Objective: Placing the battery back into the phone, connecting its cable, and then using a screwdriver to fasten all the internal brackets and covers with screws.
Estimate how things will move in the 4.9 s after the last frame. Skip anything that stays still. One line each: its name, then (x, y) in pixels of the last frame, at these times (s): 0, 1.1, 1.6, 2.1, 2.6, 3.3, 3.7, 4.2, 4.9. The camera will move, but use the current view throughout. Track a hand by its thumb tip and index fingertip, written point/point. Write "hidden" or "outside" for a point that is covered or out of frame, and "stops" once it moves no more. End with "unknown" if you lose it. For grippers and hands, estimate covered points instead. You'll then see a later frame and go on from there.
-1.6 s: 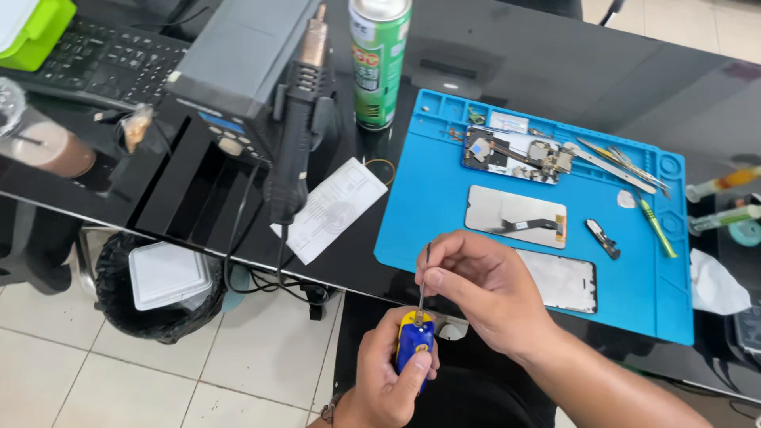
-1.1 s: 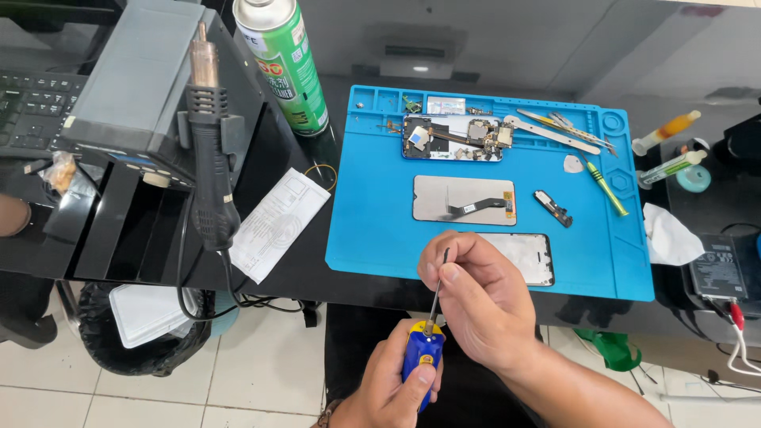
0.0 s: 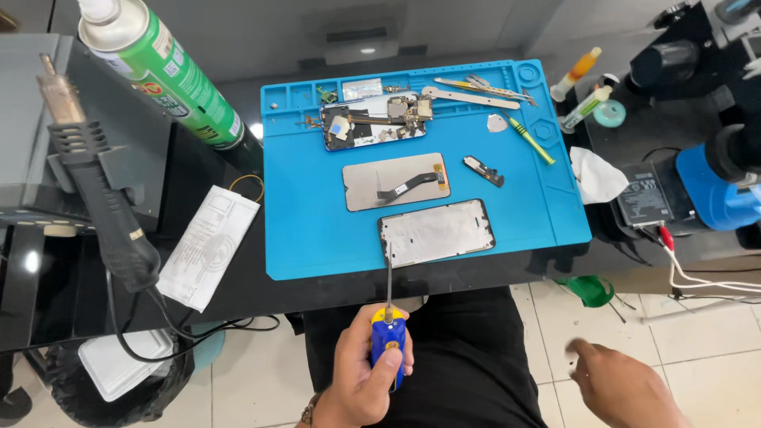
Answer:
blue and yellow rotary glue remover tool: (388, 336) (540, 198) (550, 185) (539, 189) (540, 192) stops
silver phone frame with black rim: (436, 233) (436, 233) (438, 226) (415, 217) (349, 214) (283, 224) (276, 225) (291, 204) (295, 207)
left hand: (397, 350)/(411, 325) (473, 309)/(465, 326) (413, 265)/(397, 220) (403, 251)/(371, 193) (303, 211)/(304, 164) (238, 219)/(240, 182) (243, 199)/(245, 172) (283, 171)/(266, 148) (384, 198)/(383, 163)
right hand: (581, 376)/(575, 362) (542, 220)/(540, 198) (538, 207)/(569, 181) (528, 206)/(559, 180) (531, 209)/(560, 182) (419, 205)/(412, 151) (420, 205)/(420, 163) (423, 204)/(425, 154) (418, 238)/(433, 186)

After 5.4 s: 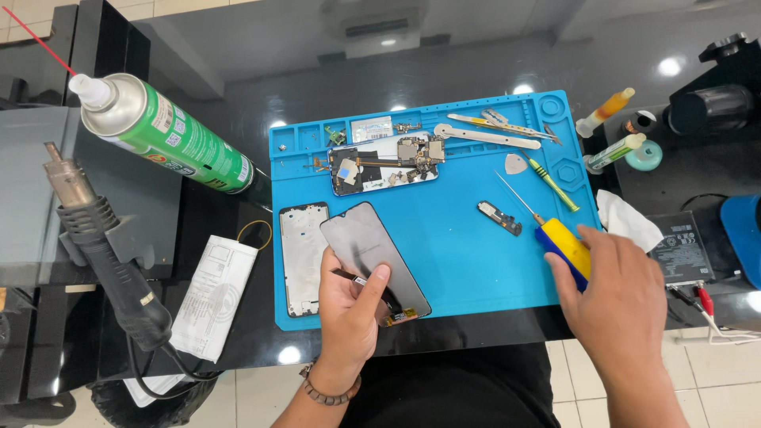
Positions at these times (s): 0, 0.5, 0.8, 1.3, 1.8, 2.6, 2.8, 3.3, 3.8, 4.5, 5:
blue and yellow rotary glue remover tool: (564, 246) (585, 267) (507, 326) (507, 322) (512, 326) (499, 309) (500, 306) (498, 308) (494, 309) (489, 309) (485, 312)
phone display panel with flex cable: (375, 263) (376, 268) (369, 268) (366, 267) (365, 266) (372, 273) (373, 277) stops
left hand: (384, 274)/(368, 264) (383, 276)/(362, 241) (372, 272)/(348, 237) (370, 270)/(350, 240) (370, 271)/(348, 238) (380, 278)/(361, 245) (378, 280)/(363, 246) (382, 284)/(367, 245) (378, 286)/(363, 247) stops
right hand: (552, 267)/(585, 238) (588, 278)/(584, 251) (501, 353)/(494, 314) (501, 341)/(491, 308) (506, 343)/(502, 315) (493, 324)/(488, 296) (491, 324)/(488, 293) (491, 325)/(486, 295) (486, 326)/(480, 298) (483, 323)/(474, 302) (477, 326)/(467, 306)

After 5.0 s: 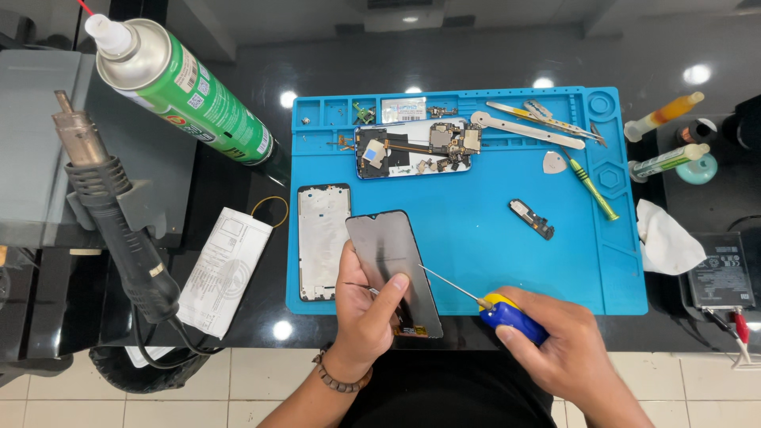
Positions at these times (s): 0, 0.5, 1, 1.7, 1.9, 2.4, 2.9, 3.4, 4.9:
blue and yellow rotary glue remover tool: (511, 317) (507, 314) (507, 318) (501, 314) (500, 311) (502, 304) (506, 299) (512, 296) (598, 341)
phone display panel with flex cable: (394, 273) (396, 278) (395, 278) (395, 284) (395, 285) (399, 287) (402, 289) (406, 292) (424, 330)
left hand: (403, 282)/(386, 237) (405, 286)/(387, 237) (405, 288)/(390, 242) (403, 290)/(394, 250) (401, 290)/(390, 240) (406, 293)/(398, 247) (410, 296)/(402, 247) (415, 298)/(406, 251) (428, 353)/(413, 337)
right hand: (501, 332)/(491, 308) (498, 329)/(491, 303) (498, 332)/(490, 307) (495, 328)/(484, 304) (494, 326)/(485, 300) (494, 320)/(488, 291) (498, 313)/(489, 286) (504, 312)/(496, 285) (583, 372)/(582, 320)

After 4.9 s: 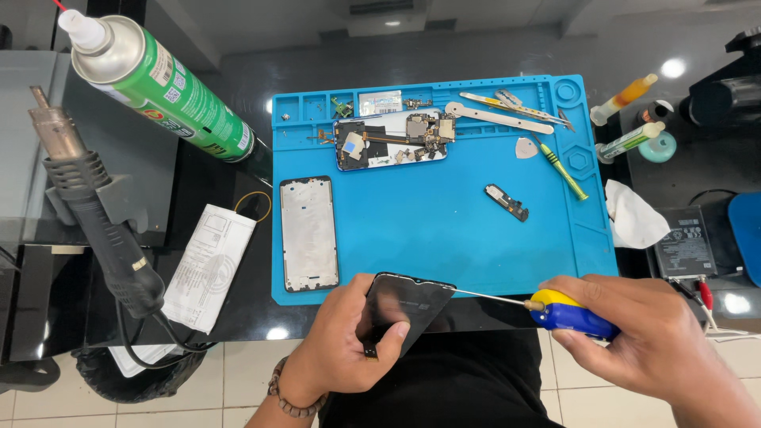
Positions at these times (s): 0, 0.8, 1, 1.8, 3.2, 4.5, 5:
blue and yellow rotary glue remover tool: (567, 314) (566, 313) (569, 313) (567, 310) (551, 309) (545, 307) (545, 308)
phone display panel with flex cable: (402, 311) (402, 310) (404, 310) (407, 309) (429, 312) stops
left hand: (406, 333)/(392, 319) (406, 330)/(389, 322) (407, 330)/(388, 323) (409, 331)/(400, 315) (421, 337)/(413, 322) (421, 340)/(420, 314) (423, 340)/(426, 310)
right hand: (554, 344)/(553, 296) (552, 343)/(549, 296) (554, 343)/(549, 296) (554, 339)/(551, 294) (540, 336)/(535, 294) (535, 332)/(528, 296) (535, 329)/(529, 294)

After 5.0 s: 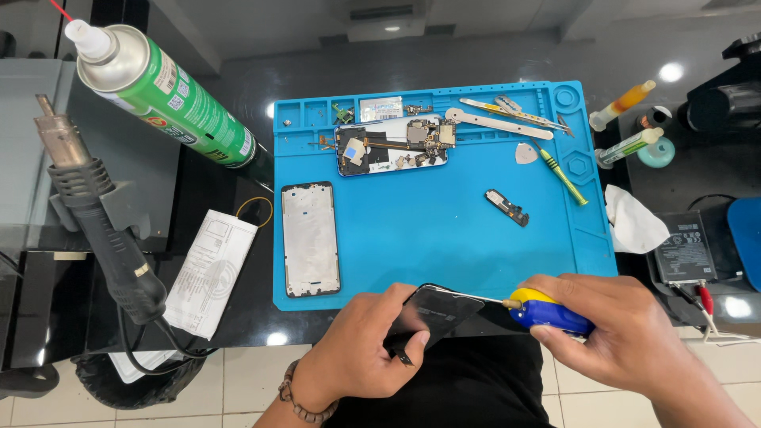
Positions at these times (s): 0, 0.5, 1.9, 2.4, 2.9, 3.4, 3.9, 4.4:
blue and yellow rotary glue remover tool: (545, 311) (549, 307) (571, 305) (506, 283) (512, 287) (509, 326) stops
phone display panel with flex cable: (433, 316) (435, 310) (437, 312) (443, 318) (407, 269) (341, 243) (339, 248) (346, 254)
left hand: (423, 344)/(427, 314) (425, 342)/(427, 312) (415, 344)/(432, 311) (437, 353)/(450, 300) (390, 290)/(387, 239) (333, 256)/(319, 220) (336, 267)/(315, 220) (345, 270)/(336, 225)
right hand: (535, 333)/(529, 298) (540, 330)/(530, 297) (561, 337)/(551, 290) (479, 311)/(482, 278) (470, 300)/(487, 283) (499, 349)/(485, 307) (509, 342)/(498, 311) (502, 341)/(490, 313)

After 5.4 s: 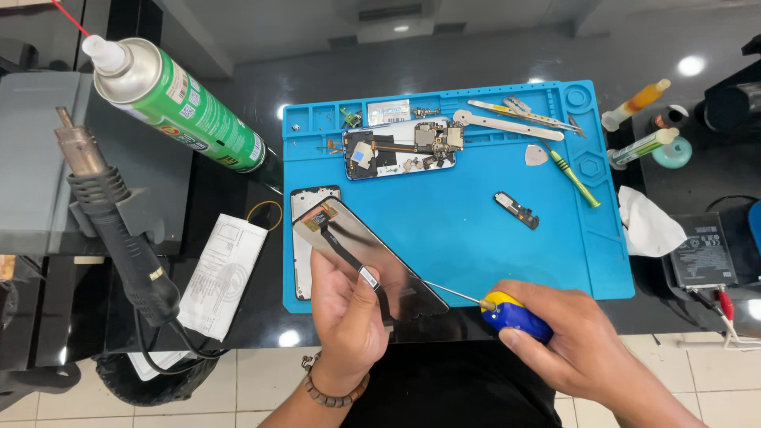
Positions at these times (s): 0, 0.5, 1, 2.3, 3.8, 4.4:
blue and yellow rotary glue remover tool: (514, 316) (513, 310) (509, 302) (551, 298) (583, 315) (583, 317)
phone display panel with flex cable: (371, 262) (385, 269) (397, 278) (418, 297) (415, 303) (416, 303)
left hand: (373, 275)/(359, 234) (386, 286)/(365, 231) (398, 296)/(380, 242) (415, 315)/(413, 310) (408, 321)/(380, 327) (408, 322)/(377, 328)
right hand: (505, 334)/(492, 310) (503, 328)/(491, 303) (502, 320)/(489, 294) (543, 319)/(532, 290) (574, 338)/(558, 302) (574, 339)/(557, 303)

